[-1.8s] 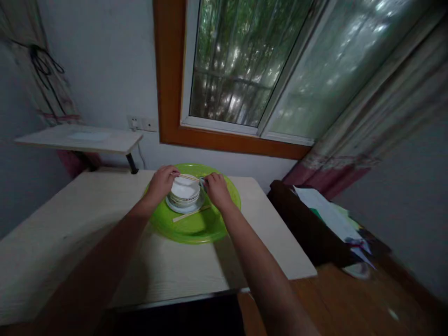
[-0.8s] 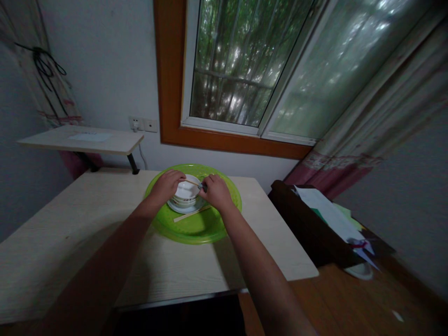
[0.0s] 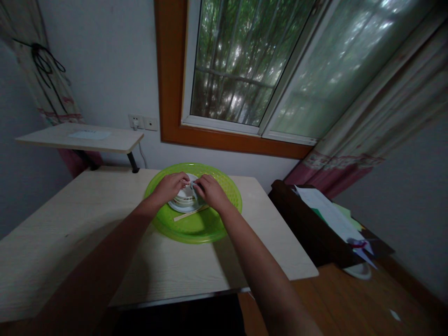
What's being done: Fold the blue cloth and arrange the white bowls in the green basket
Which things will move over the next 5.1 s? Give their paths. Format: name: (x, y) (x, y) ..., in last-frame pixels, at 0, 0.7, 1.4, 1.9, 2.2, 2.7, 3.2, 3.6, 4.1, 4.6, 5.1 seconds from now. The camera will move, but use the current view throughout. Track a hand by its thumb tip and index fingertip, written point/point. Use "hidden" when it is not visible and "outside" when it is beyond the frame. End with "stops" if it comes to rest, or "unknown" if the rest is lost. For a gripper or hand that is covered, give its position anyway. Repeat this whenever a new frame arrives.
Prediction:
pair of wooden chopsticks: (199, 184) (191, 174) (192, 173) (193, 181) (198, 181) (193, 176) (199, 182) (201, 181) (194, 176) (200, 184) (195, 176)
small blue cloth: (195, 191) (210, 183) (213, 183) (217, 176) (198, 190) (200, 184) (197, 185) (197, 185) (203, 182) (195, 186) (201, 183)
left hand: (184, 182)/(188, 184) (172, 170)/(173, 170) (173, 170)/(174, 171) (178, 175)/(181, 177) (182, 178)/(186, 180) (180, 173)/(183, 174) (186, 180)/(187, 182) (184, 178)/(186, 182) (180, 174)/(182, 178) (186, 181)/(187, 186) (175, 169)/(177, 171)
right hand: (194, 187)/(193, 186) (211, 178)/(210, 177) (215, 174)/(215, 175) (223, 169)/(227, 168) (198, 180)/(200, 183) (202, 181)/(199, 180) (198, 184)/(196, 183) (198, 182)/(196, 180) (205, 180)/(203, 178) (194, 183)/(193, 182) (204, 179)/(202, 178)

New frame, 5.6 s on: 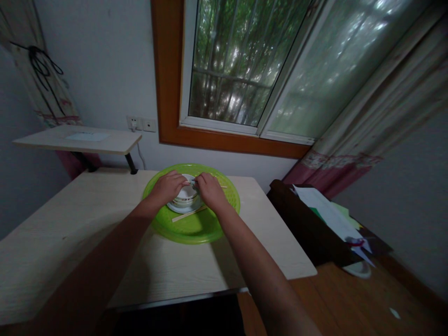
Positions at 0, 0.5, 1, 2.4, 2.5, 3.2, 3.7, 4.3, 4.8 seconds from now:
pair of wooden chopsticks: (198, 182) (191, 173) (191, 173) (198, 184) (198, 184) (190, 173) (195, 167) (205, 176) (202, 176)
small blue cloth: (194, 187) (207, 180) (214, 178) (196, 194) (196, 193) (212, 185) (205, 189) (202, 193) (207, 187)
left hand: (187, 184)/(186, 187) (176, 172)/(177, 178) (174, 172)/(176, 176) (186, 184)/(187, 187) (185, 182)/(186, 186) (167, 169)/(169, 174) (172, 169)/(174, 175) (187, 188)/(188, 192) (185, 178)/(186, 178)
right hand: (196, 184)/(194, 183) (209, 177)/(206, 175) (218, 173)/(217, 174) (191, 189)/(190, 185) (192, 187)/(191, 185) (213, 178)/(212, 176) (204, 177)/(206, 177) (203, 178)/(203, 182) (209, 176)/(210, 177)

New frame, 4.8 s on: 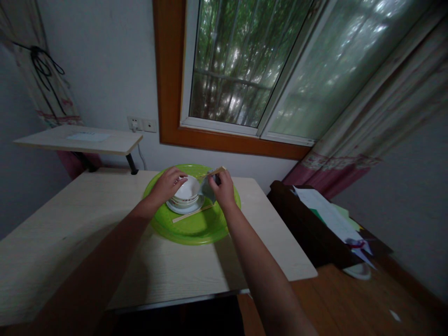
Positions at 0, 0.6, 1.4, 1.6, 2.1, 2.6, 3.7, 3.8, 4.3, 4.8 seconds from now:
pair of wooden chopsticks: (203, 176) (198, 177) (196, 179) (196, 178) (195, 178) (195, 178) (196, 183) (196, 183) (196, 185) (190, 178)
small blue cloth: (208, 188) (205, 186) (198, 192) (206, 190) (209, 193) (197, 195) (193, 197) (192, 197) (190, 199) (194, 196)
left hand: (185, 179)/(187, 179) (188, 184)/(191, 175) (186, 182)/(187, 183) (184, 180)/(186, 181) (183, 180)/(185, 181) (186, 185)/(188, 187) (186, 184)/(187, 187) (186, 184)/(186, 187) (187, 185)/(188, 188) (172, 170)/(175, 175)
right hand: (210, 177)/(210, 178) (204, 185)/(201, 183) (203, 179)/(201, 180) (213, 174)/(210, 178) (218, 174)/(216, 178) (195, 184)/(189, 182) (195, 186)/(192, 184) (195, 187)/(193, 185) (194, 189)/(193, 187) (199, 186)/(198, 185)

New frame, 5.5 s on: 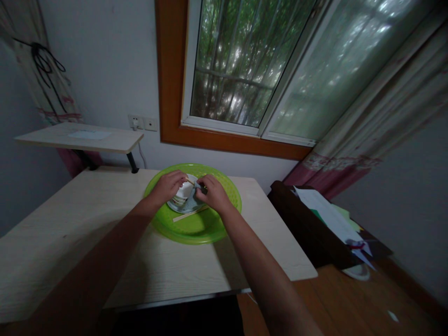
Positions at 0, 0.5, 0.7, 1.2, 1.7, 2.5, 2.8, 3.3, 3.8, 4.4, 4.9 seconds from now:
pair of wooden chopsticks: (197, 186) (194, 184) (190, 179) (191, 181) (184, 173) (191, 179) (195, 180) (193, 180) (193, 177) (202, 186) (200, 183)
small blue cloth: (193, 198) (194, 198) (196, 198) (197, 197) (204, 194) (207, 190) (206, 190) (199, 189) (198, 187) (194, 188) (193, 187)
left hand: (183, 180)/(186, 184) (178, 174)/(182, 177) (169, 166)/(172, 169) (180, 171)/(174, 170) (161, 160)/(159, 163) (178, 172)/(173, 172) (184, 177)/(179, 178) (183, 176)/(177, 176) (182, 173)/(183, 177) (189, 184)/(190, 187) (186, 179)/(185, 184)
right hand: (199, 190)/(195, 187) (199, 190)/(196, 186) (202, 189)/(200, 185) (201, 191)/(200, 188) (209, 187)/(206, 184) (215, 177)/(220, 171) (203, 183)/(203, 180) (197, 185)/(197, 183) (200, 183)/(197, 181) (194, 187)/(193, 185) (195, 185)/(193, 183)

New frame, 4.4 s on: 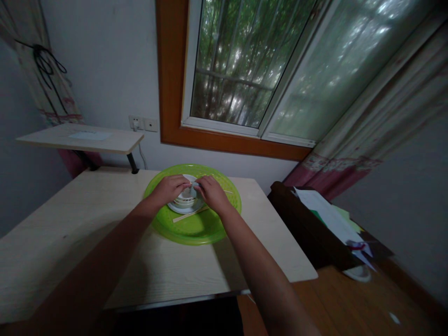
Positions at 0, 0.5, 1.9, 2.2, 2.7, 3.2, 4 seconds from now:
pair of wooden chopsticks: (202, 187) (200, 184) (195, 179) (191, 175) (193, 181) (195, 180) (193, 171)
small blue cloth: (194, 189) (193, 188) (201, 185) (208, 182) (216, 175) (198, 184) (206, 182)
left hand: (189, 185)/(190, 188) (186, 180)/(185, 185) (184, 179)/(186, 180) (176, 173)/(178, 175) (181, 180)/(182, 182) (182, 180)/(185, 181) (178, 174)/(180, 175)
right hand: (194, 188)/(193, 186) (195, 185)/(193, 184) (202, 183)/(199, 181) (211, 178)/(207, 177) (219, 171)/(217, 171) (200, 186)/(198, 183) (205, 178)/(205, 179)

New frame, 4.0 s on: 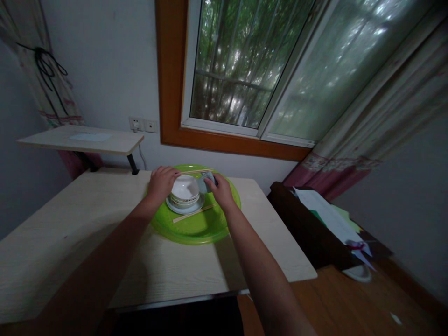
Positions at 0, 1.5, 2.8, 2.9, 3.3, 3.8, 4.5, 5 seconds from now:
pair of wooden chopsticks: (193, 172) (188, 177) (190, 174) (189, 174) (189, 173) (196, 182) (185, 170) (191, 178)
small blue cloth: (206, 182) (200, 187) (206, 181) (207, 180) (215, 176) (194, 189) (212, 180) (205, 175)
left hand: (178, 174)/(180, 176) (172, 168)/(168, 163) (167, 169)/(169, 172) (167, 169)/(169, 172) (166, 169)/(169, 172) (183, 179)/(185, 183) (157, 165)/(160, 167) (178, 175)/(181, 178)
right hand: (205, 179)/(205, 180) (200, 187)/(200, 187) (208, 181)/(205, 177) (209, 181)/(207, 176) (217, 176)/(216, 174) (192, 191)/(191, 187) (214, 181)/(212, 182) (206, 178)/(204, 175)

